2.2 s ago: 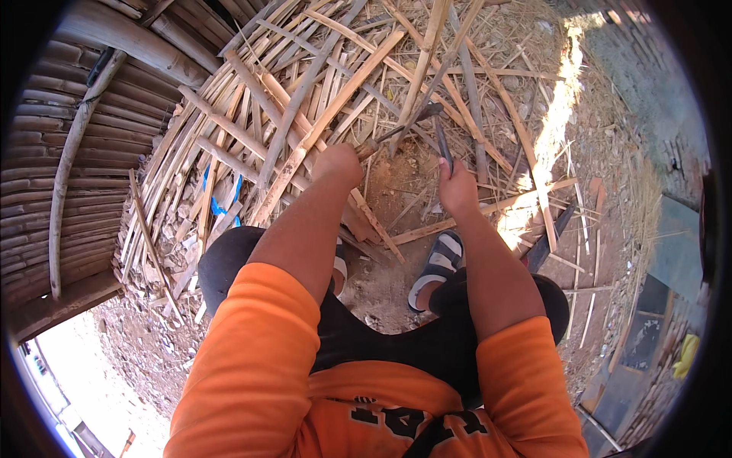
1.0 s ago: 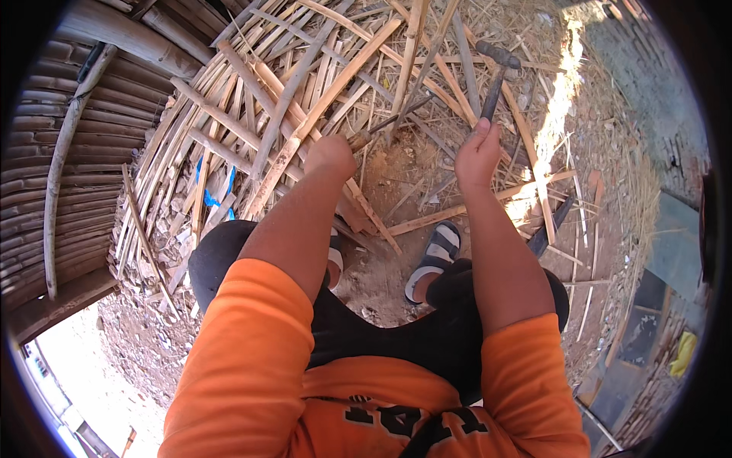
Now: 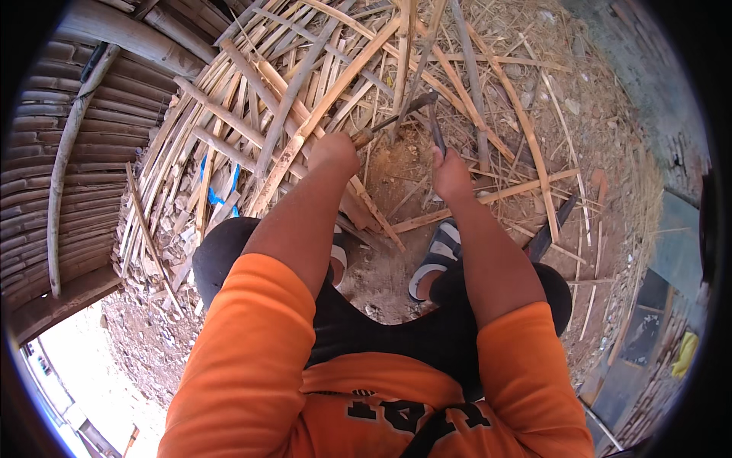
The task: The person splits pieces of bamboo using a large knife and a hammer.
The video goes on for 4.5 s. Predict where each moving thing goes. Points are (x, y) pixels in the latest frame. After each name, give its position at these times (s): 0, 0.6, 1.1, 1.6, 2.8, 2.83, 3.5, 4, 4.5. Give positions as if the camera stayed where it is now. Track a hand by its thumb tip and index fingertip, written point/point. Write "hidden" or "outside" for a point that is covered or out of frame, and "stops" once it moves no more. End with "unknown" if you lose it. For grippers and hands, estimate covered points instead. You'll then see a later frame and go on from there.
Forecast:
dark metal hammer: (433, 120) (448, 99) (449, 115) (452, 108) (440, 114) (443, 114) (427, 138) (440, 120) (435, 136)
long forked bamboo piece: (407, 55) (414, 55) (427, 58) (420, 56) (404, 56) (408, 56) (406, 54) (418, 54) (414, 56)
left hand: (345, 157)/(344, 153) (348, 155)/(345, 150) (354, 148)/(353, 144) (360, 152)/(354, 149) stops
right hand: (444, 141)/(451, 156) (450, 128)/(453, 144) (452, 142)/(454, 159) (436, 153)/(440, 170) (436, 154)/(441, 166) (433, 156)/(439, 169) (431, 168)/(438, 181) (453, 141)/(460, 154) (446, 155)/(454, 169)

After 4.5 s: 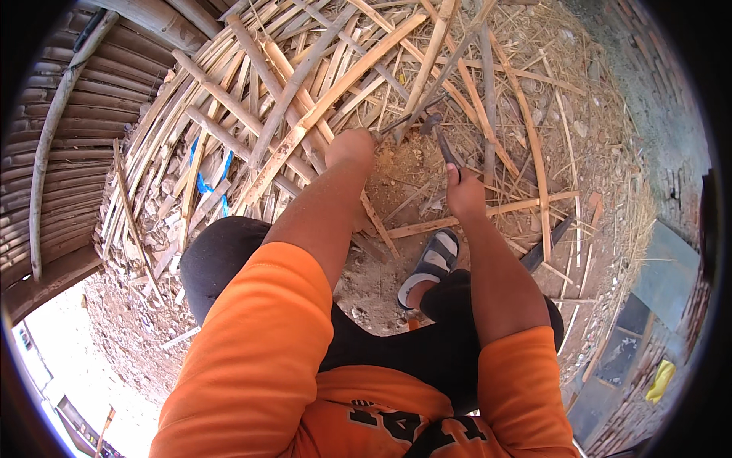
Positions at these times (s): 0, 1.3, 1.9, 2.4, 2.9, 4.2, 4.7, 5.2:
dark metal hammer: (443, 143) (444, 128) (452, 118) (452, 124) (455, 114) (448, 131) (451, 120) (457, 114)
right hand: (452, 165)/(458, 179) (446, 154)/(453, 169) (459, 146)/(465, 158) (458, 151)/(464, 164) (462, 143)/(464, 159) (452, 154)/(456, 168) (454, 145)/(457, 161) (455, 143)/(457, 158)

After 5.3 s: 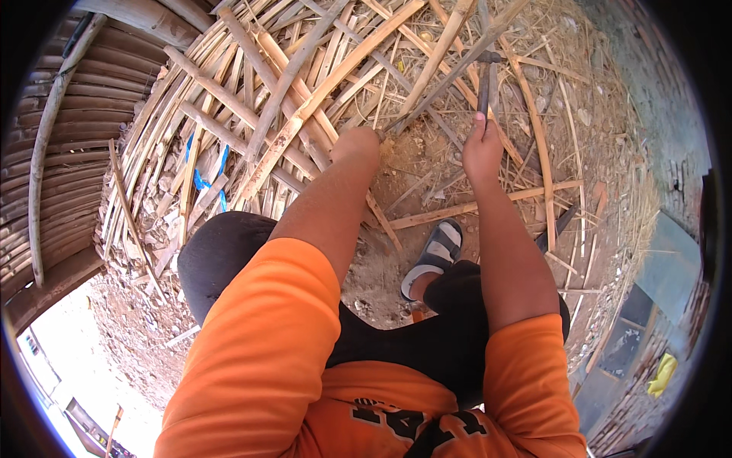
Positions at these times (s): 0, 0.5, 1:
dark metal hammer: (485, 85) (483, 89) (453, 105)
long forked bamboo piece: (439, 57) (431, 60) (421, 59)
right hand: (471, 119)/(470, 136) (467, 124)/(466, 142) (449, 134)/(457, 147)

